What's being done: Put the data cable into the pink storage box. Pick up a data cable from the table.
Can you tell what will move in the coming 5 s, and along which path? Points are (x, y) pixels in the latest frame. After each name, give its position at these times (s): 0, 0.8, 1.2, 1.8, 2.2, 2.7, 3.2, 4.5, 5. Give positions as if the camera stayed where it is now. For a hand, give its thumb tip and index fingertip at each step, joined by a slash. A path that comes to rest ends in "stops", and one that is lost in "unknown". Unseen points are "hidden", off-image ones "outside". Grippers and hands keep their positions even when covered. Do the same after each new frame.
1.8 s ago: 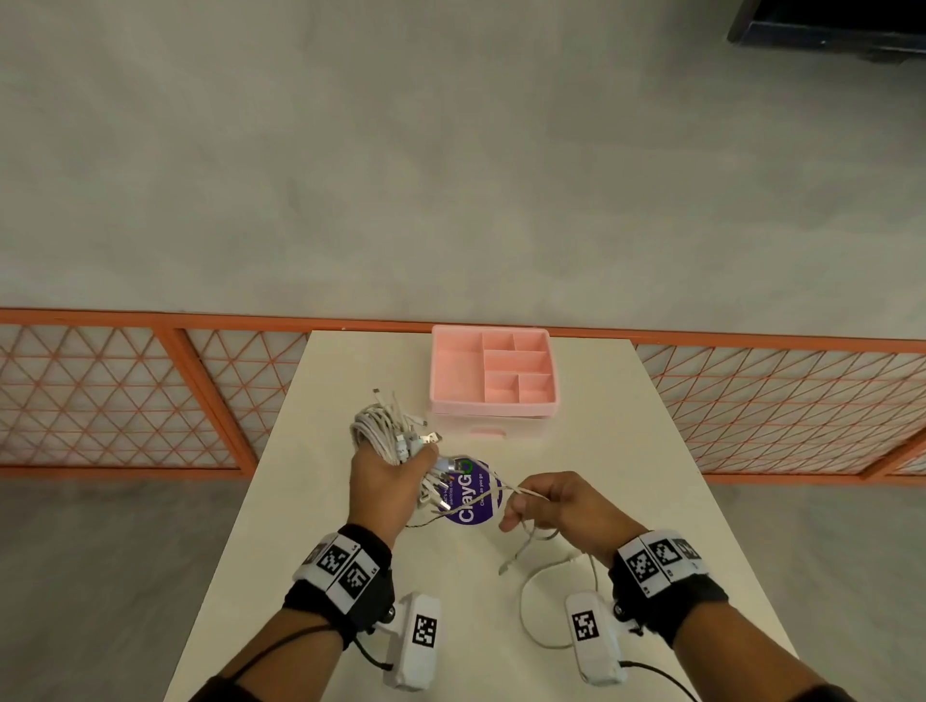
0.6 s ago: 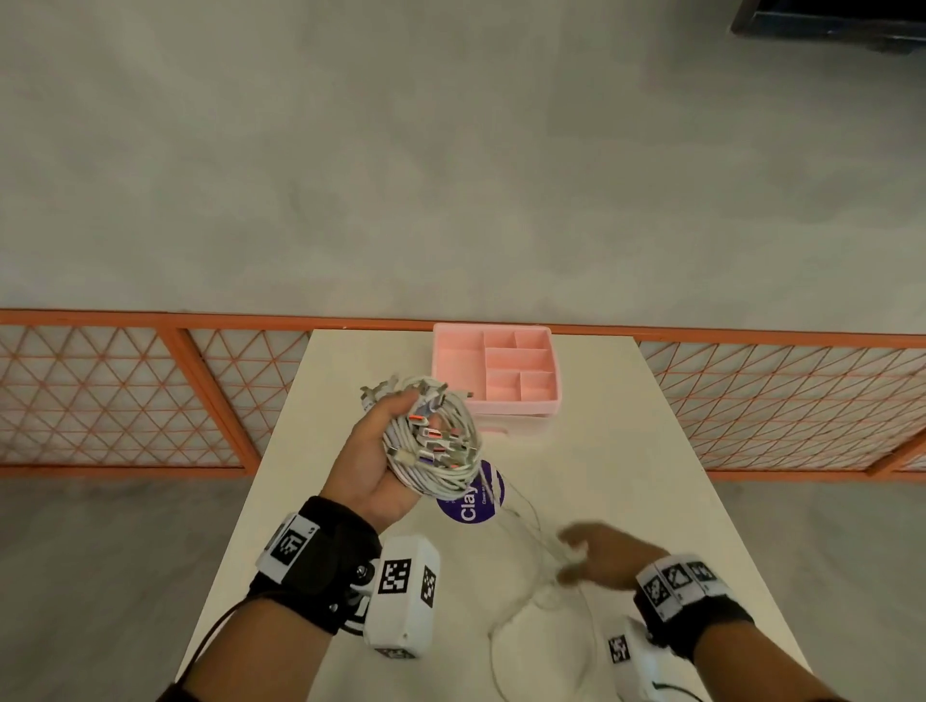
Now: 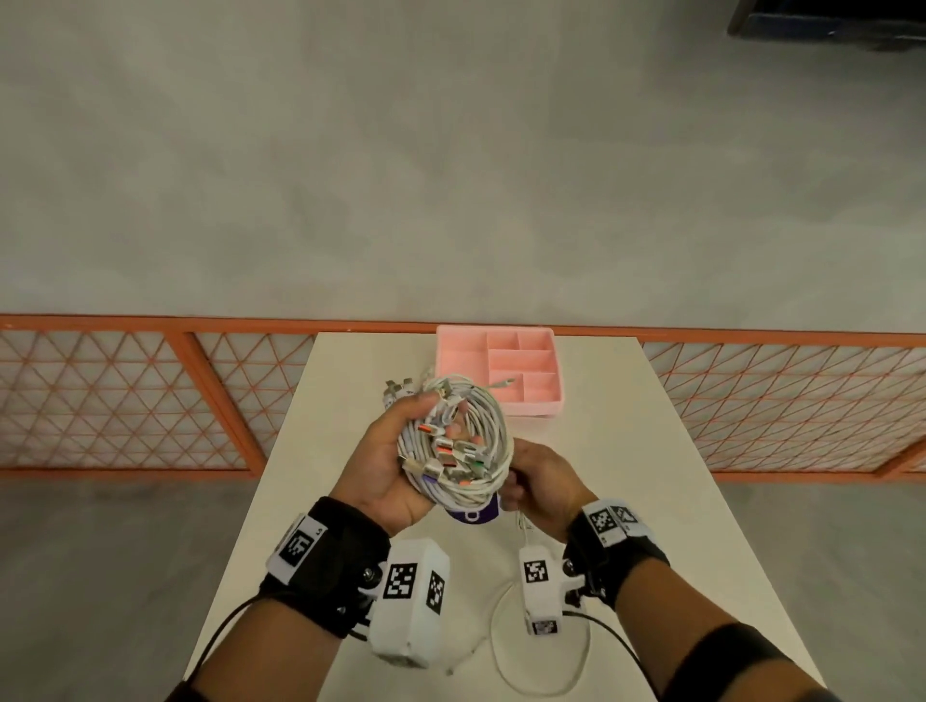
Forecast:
coiled bundle of white data cables: (454, 443) (418, 434) (438, 462) (449, 490) (471, 506) (429, 465) (428, 463) (454, 486) (449, 469)
left hand: (453, 403)/(476, 403) (458, 449)/(435, 424) (479, 460)/(462, 448) (476, 471)/(477, 469) (504, 495)/(495, 495) (431, 436)/(448, 432) (431, 433)/(445, 430) (446, 464)/(473, 468) (439, 430)/(455, 436)
right hand: (495, 454)/(502, 466) (456, 512)/(466, 525) (487, 499)/(486, 471) (480, 485)/(470, 487) (478, 460)/(483, 450) (549, 463)/(542, 468) (531, 415)/(518, 416) (493, 445)/(470, 450) (494, 463)/(479, 477)

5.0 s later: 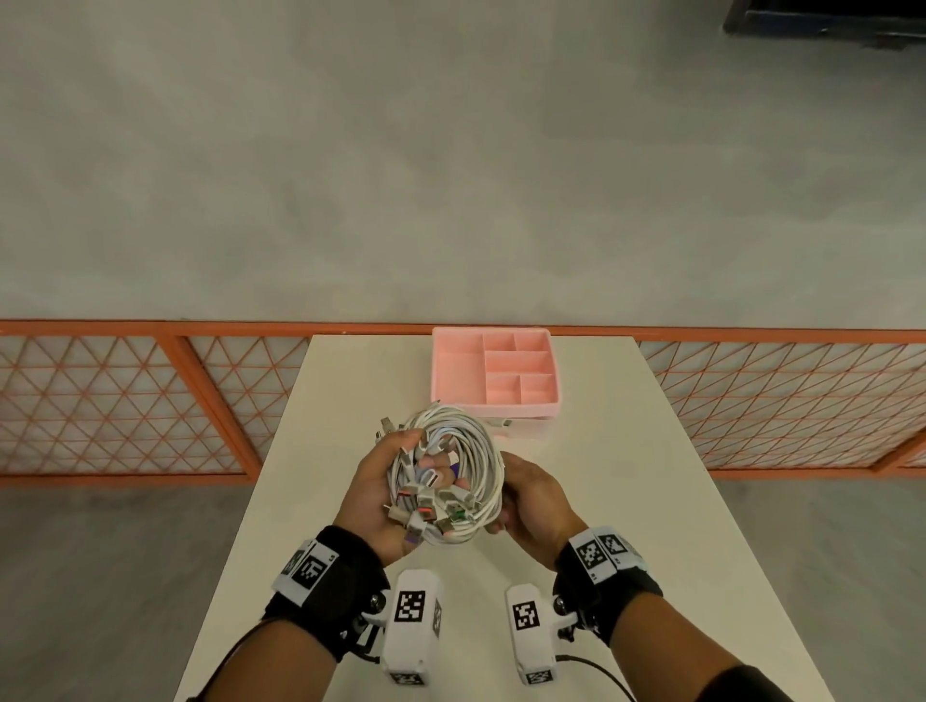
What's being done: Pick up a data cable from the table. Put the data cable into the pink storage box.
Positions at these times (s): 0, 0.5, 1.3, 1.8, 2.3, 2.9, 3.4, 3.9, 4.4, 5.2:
coiled bundle of white data cables: (446, 475) (406, 462) (486, 506) (448, 456) (454, 462) (461, 485) (459, 514) (429, 516) (415, 489) (428, 513)
clear drawer of the pink storage box: (509, 427) (509, 427) (509, 427) (509, 427) (509, 427) (509, 427) (509, 427) (509, 427) (509, 427) (492, 418)
left hand: (434, 437)/(451, 442) (412, 430)/(417, 435) (490, 503)/(502, 490) (438, 430)/(457, 431) (463, 451)/(468, 439) (452, 484)/(451, 473) (463, 512)/(454, 496) (418, 508)/(413, 511) (404, 485)/(402, 487) (422, 505)/(420, 495)
right hand: (491, 467)/(476, 482) (469, 545)/(459, 554) (487, 407)/(492, 412) (488, 476)/(463, 469) (474, 430)/(456, 451) (474, 460)/(468, 460) (477, 498)/(464, 499) (456, 495)/(455, 540) (492, 428)/(486, 444) (496, 464)/(493, 473)

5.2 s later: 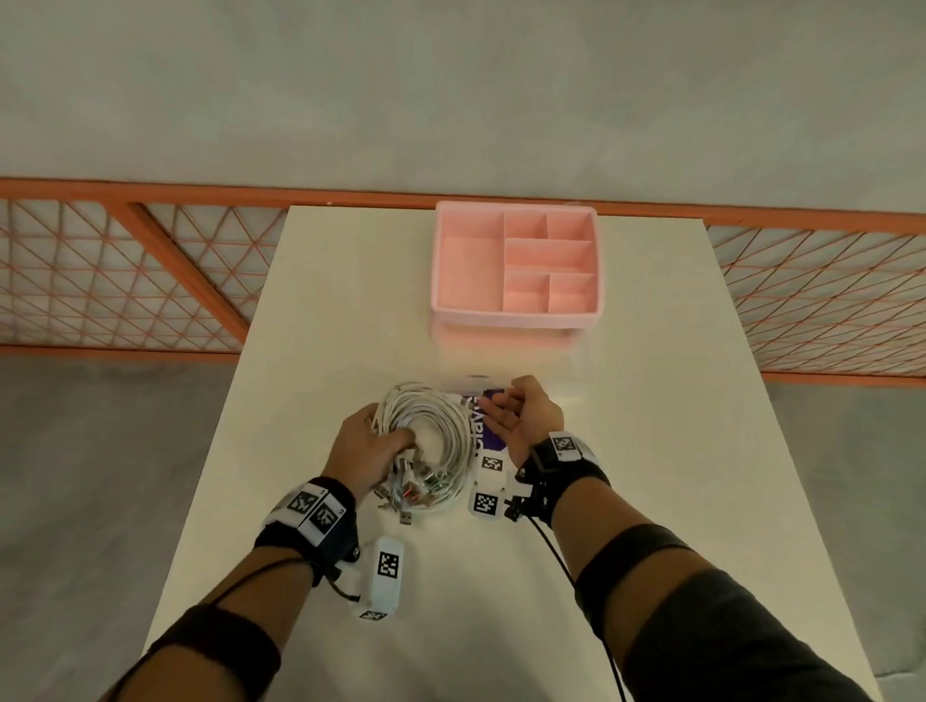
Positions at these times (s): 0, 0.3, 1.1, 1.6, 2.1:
coiled bundle of white data cables: (422, 444) (455, 402) (515, 360) (518, 362) (500, 362)
clear drawer of the pink storage box: (506, 360) (524, 381) (521, 373) (520, 373) (509, 376)
left hand: (415, 436)/(414, 422) (440, 394)/(444, 385) (513, 346)/(504, 353) (512, 316)/(490, 339) (432, 431)/(431, 443)
right hand: (509, 386)/(505, 397) (507, 423)/(502, 430) (508, 424)/(500, 425) (511, 414)/(497, 426) (503, 387)/(499, 375)

